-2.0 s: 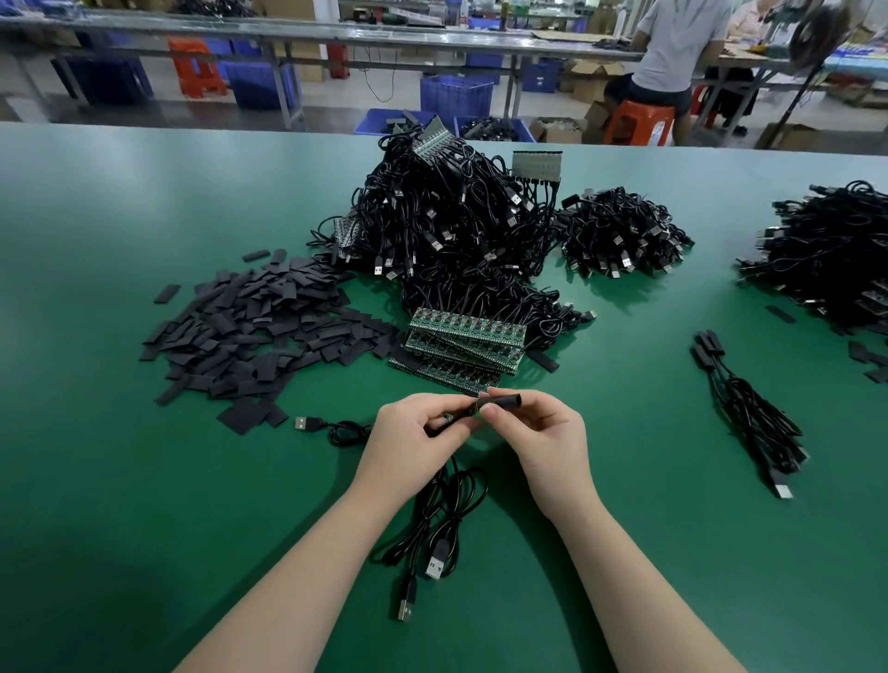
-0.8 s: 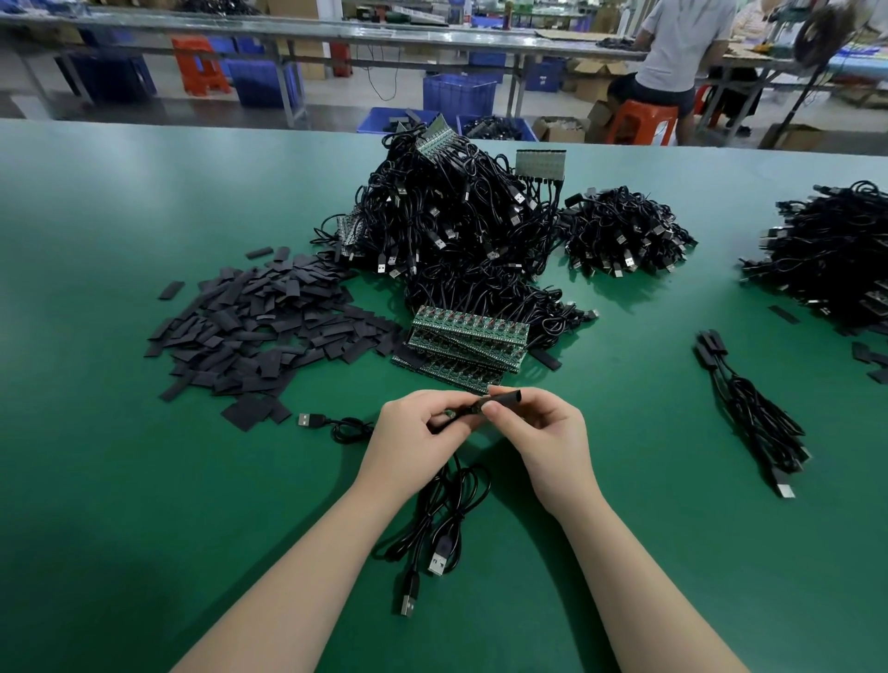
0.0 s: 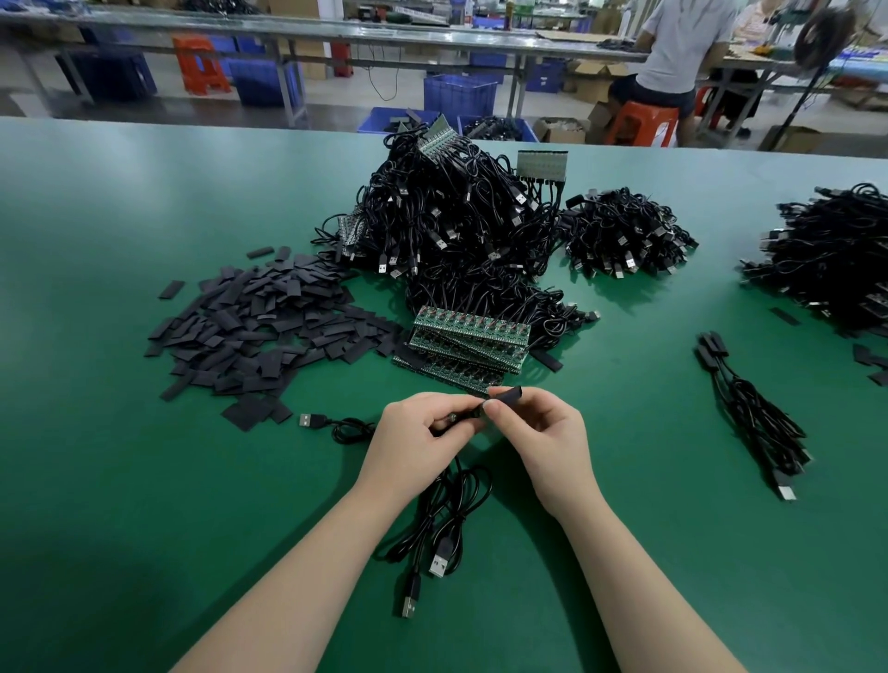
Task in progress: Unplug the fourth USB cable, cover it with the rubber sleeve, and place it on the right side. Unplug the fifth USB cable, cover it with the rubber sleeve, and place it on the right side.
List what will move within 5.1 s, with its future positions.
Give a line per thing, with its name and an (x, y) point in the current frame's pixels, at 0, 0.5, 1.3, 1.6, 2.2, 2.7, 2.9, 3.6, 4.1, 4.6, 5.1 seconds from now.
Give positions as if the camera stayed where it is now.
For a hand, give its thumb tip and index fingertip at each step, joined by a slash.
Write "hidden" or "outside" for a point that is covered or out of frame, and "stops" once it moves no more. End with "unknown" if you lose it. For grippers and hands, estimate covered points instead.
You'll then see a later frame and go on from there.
black USB cable: (358, 430) (359, 431) (368, 423) (366, 421) (367, 420) (367, 420) (368, 419) (374, 422) (638, 379) (715, 381) (749, 404)
black rubber sleeve: (505, 397) (496, 402) (504, 397) (508, 396) (501, 399) (490, 389) (491, 389) (515, 377) (689, 262) (711, 345) (711, 345)
left hand: (480, 420)/(487, 400) (482, 420)/(493, 385) (472, 416)/(478, 398) (470, 414)/(475, 397) (467, 416)/(473, 396) (471, 414)/(473, 395) (464, 412)/(471, 393) (469, 409)/(477, 403) (427, 376)/(437, 355) (436, 384)/(451, 366) (442, 405)/(449, 392)
right hand: (483, 404)/(486, 401) (477, 411)/(479, 409) (483, 404)/(484, 400) (485, 403)/(486, 398) (478, 407)/(478, 401) (481, 404)/(497, 357) (478, 406)/(498, 356) (490, 395)/(482, 401) (656, 293)/(637, 308) (687, 395)/(686, 378) (506, 409)/(515, 413)

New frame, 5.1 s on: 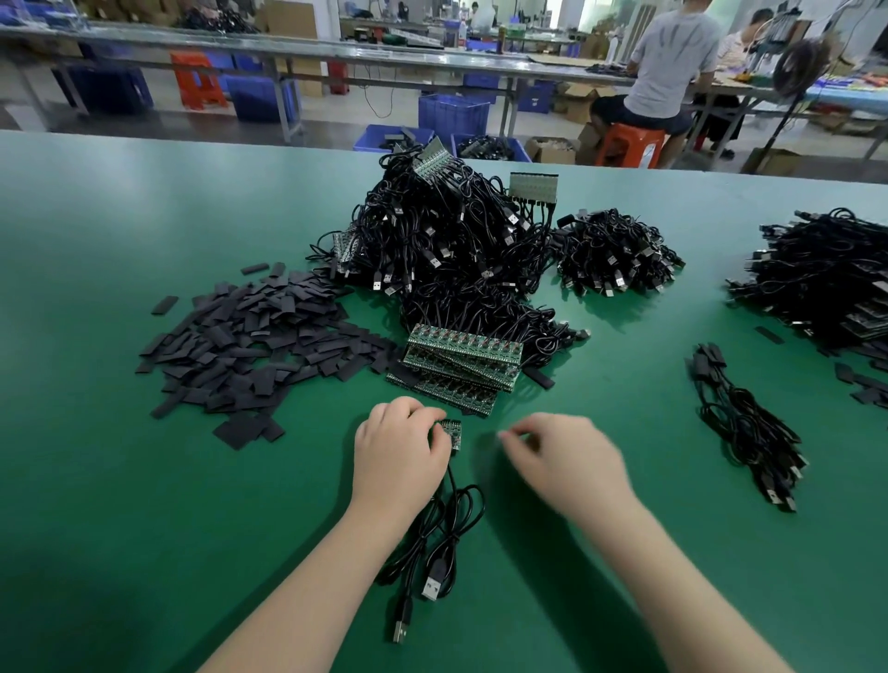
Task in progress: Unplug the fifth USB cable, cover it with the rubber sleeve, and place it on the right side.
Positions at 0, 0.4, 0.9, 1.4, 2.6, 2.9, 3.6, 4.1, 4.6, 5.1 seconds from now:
black USB cable: (454, 519) (452, 535) (457, 525) (448, 525) (363, 473) stops
black USB cable: (419, 543) (419, 543) (425, 531) (417, 530) (424, 521) stops
left hand: (435, 423)/(442, 410) (435, 417)/(447, 410) (458, 432)/(465, 423) (451, 426)/(451, 426) (333, 336)/(337, 323) (331, 344)/(330, 338) (343, 346)/(342, 335) (329, 346)/(327, 343) (427, 385)/(433, 374) (267, 323)/(258, 308)
right hand: (499, 428)/(508, 431) (445, 438)/(460, 429) (463, 425)/(466, 421) (460, 417)/(464, 423) (454, 431)/(459, 426) (447, 435)/(455, 427) (449, 434)/(454, 433) (450, 435)/(455, 432) (459, 429)/(457, 418) (454, 430)/(453, 423)

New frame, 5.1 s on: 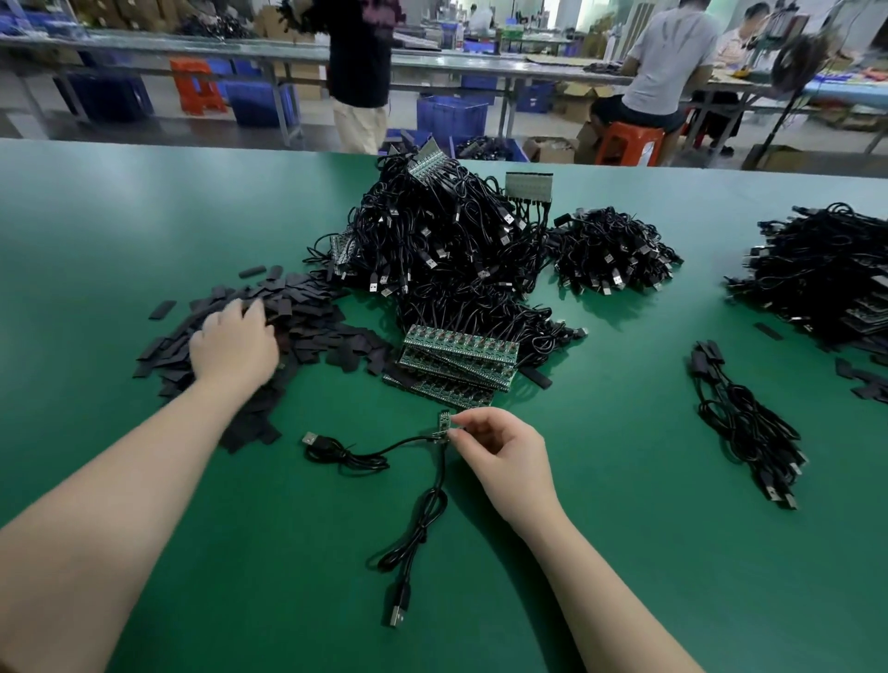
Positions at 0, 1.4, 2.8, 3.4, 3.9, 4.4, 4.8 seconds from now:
black USB cable: (361, 459) (361, 459) (356, 445) (343, 440) (346, 447) stops
black rubber sleeve: hidden (265, 333) (475, 410) (475, 416) (476, 418) (481, 414) (489, 415)
left hand: (263, 326)/(254, 311) (263, 337)/(257, 322) (470, 439)/(474, 394) (459, 424)/(457, 397) (467, 433)/(464, 405) (462, 428)/(468, 406) (463, 427)/(467, 409)
right hand: (450, 431)/(449, 424) (448, 430)/(449, 425) (490, 408)/(487, 409) (491, 410)/(491, 408) (485, 411)/(488, 408) (466, 423)/(467, 407) (472, 421)/(479, 418)

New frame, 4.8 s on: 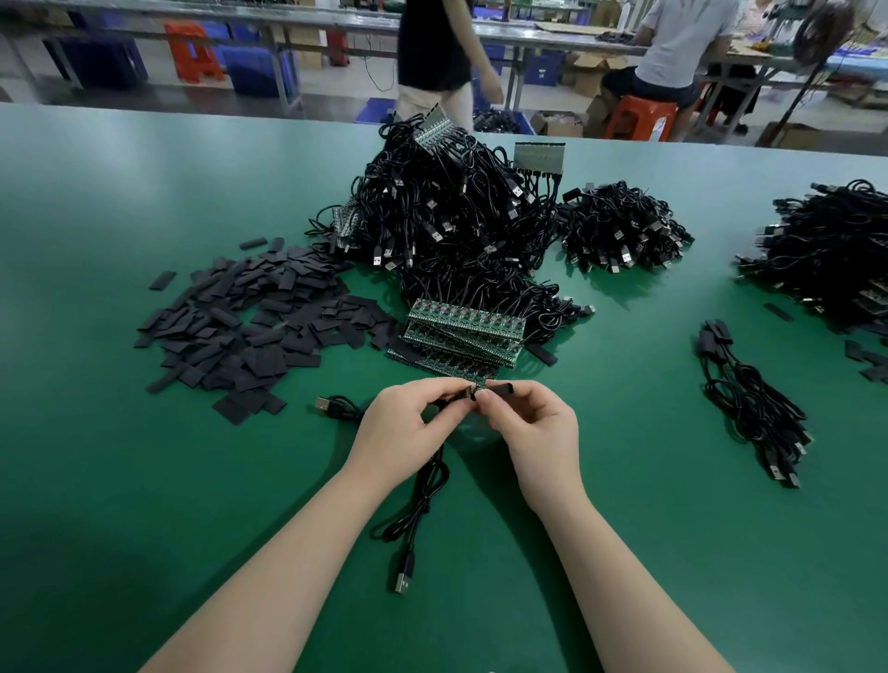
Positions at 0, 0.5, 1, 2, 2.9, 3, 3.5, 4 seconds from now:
black rubber sleeve: (495, 390) (493, 392) (491, 390) (494, 388) (501, 388) (498, 389) (496, 393) (479, 378)
left hand: (469, 401)/(472, 384) (471, 401)/(476, 379) (472, 405)/(475, 380) (468, 410)/(474, 386) (467, 403)/(472, 386) (462, 400)/(469, 385) (458, 401)/(467, 380) (454, 394)/(456, 372)
right hand: (478, 396)/(485, 392) (478, 399)/(484, 391) (474, 396)/(478, 389) (478, 396)/(482, 388) (484, 394)/(485, 386) (480, 396)/(481, 386) (470, 399)/(471, 394) (474, 396)/(501, 348)

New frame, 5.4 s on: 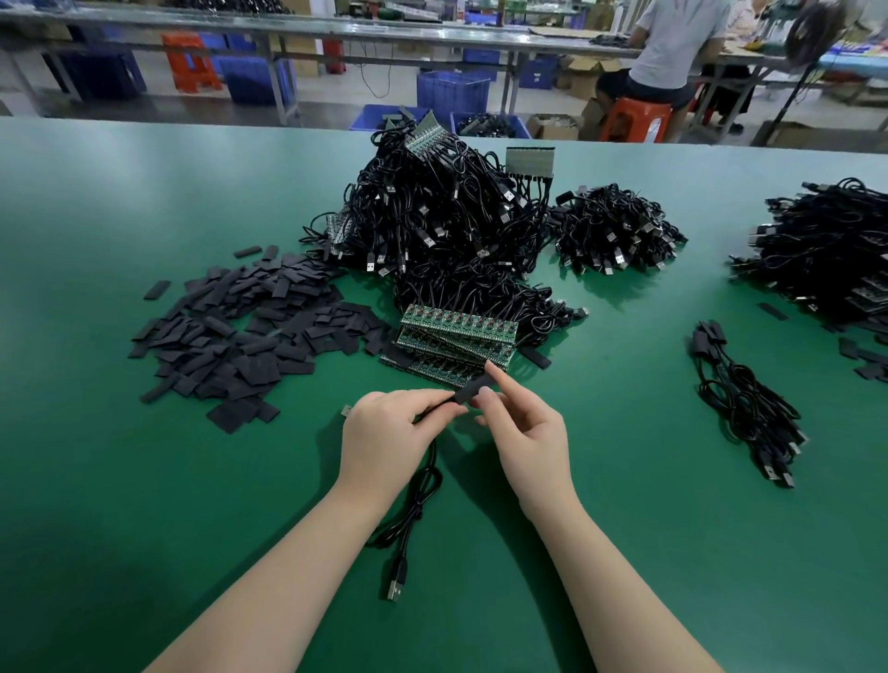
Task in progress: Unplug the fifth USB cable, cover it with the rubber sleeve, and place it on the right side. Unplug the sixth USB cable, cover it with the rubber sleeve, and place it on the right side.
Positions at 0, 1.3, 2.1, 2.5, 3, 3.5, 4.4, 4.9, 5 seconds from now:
black USB cable: (419, 415) (476, 400) (712, 375) (716, 370) (745, 398) stops
black USB cable: (415, 501) (415, 501) (415, 501) (415, 501) (418, 501) (427, 499) (414, 472) stops
black rubber sleeve: (473, 389) (540, 356) (686, 334) stops
black rubber sleeve: hidden hidden hidden hidden hidden hidden hidden (417, 330) (449, 356)
left hand: (457, 402)/(455, 391) (463, 409)/(471, 386) (440, 410)/(464, 399) (437, 407)/(461, 398) (393, 361)/(412, 388) (408, 370)/(419, 350) (285, 298)/(284, 299) (416, 345)/(418, 309) (445, 372)/(444, 346)
right hand: (479, 394)/(483, 361) (481, 393)/(478, 386) (676, 380)/(712, 367) (689, 363)/(740, 345) (432, 410)/(457, 395) (461, 395)/(470, 394) (468, 385)/(484, 389) (470, 386)/(483, 380) (465, 387)/(474, 382)

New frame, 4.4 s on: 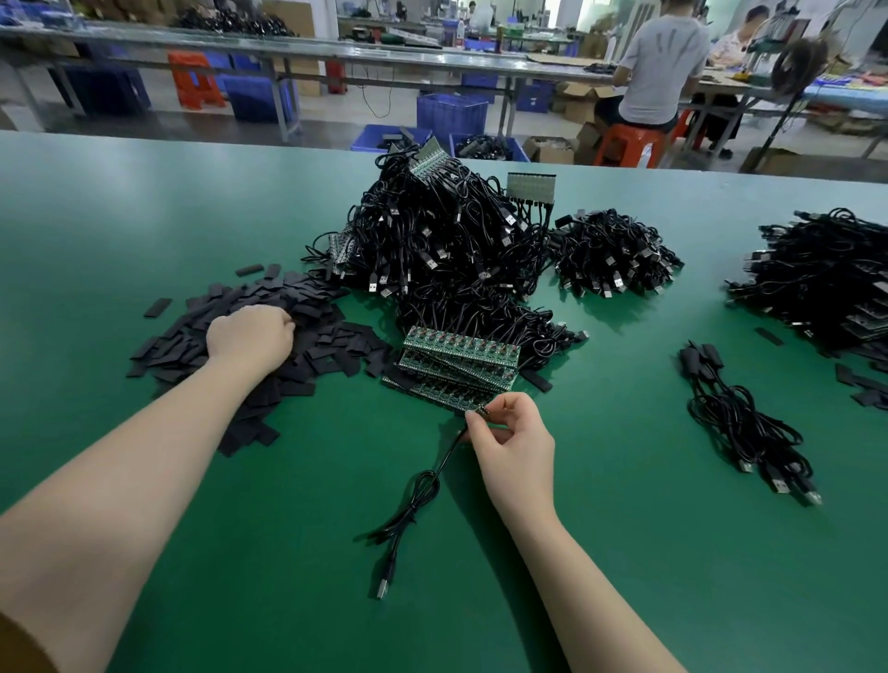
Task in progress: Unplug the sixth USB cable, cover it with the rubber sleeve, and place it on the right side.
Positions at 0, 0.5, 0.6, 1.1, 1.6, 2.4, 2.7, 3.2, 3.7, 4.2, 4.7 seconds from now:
black USB cable: (416, 500) (414, 500) (413, 503) (371, 546) (337, 440) (335, 441) (335, 442) (336, 442) (338, 443) (340, 442) (346, 441)
black rubber sleeve: hidden (421, 354) (452, 380) (484, 399) (472, 411) (474, 413) (486, 408) (497, 403) (493, 406) stops
left hand: (287, 318)/(286, 319) (420, 369)/(422, 333) (449, 396)/(448, 370) (466, 398)/(473, 395) (460, 427)/(462, 400) (455, 429)/(466, 401) (458, 432)/(465, 413) (449, 426)/(455, 406) (446, 423)/(454, 402) (449, 428)/(456, 401) (451, 429)/(458, 406)
right hand: (471, 409)/(487, 414) (473, 410)/(487, 405) (468, 412)/(478, 406) (467, 414)/(477, 402) (488, 404)/(488, 407) (461, 424)/(464, 407) (471, 413)/(473, 417) (484, 409)/(490, 404) (479, 409)/(485, 402) (467, 418)/(474, 413) (473, 415)/(478, 413)

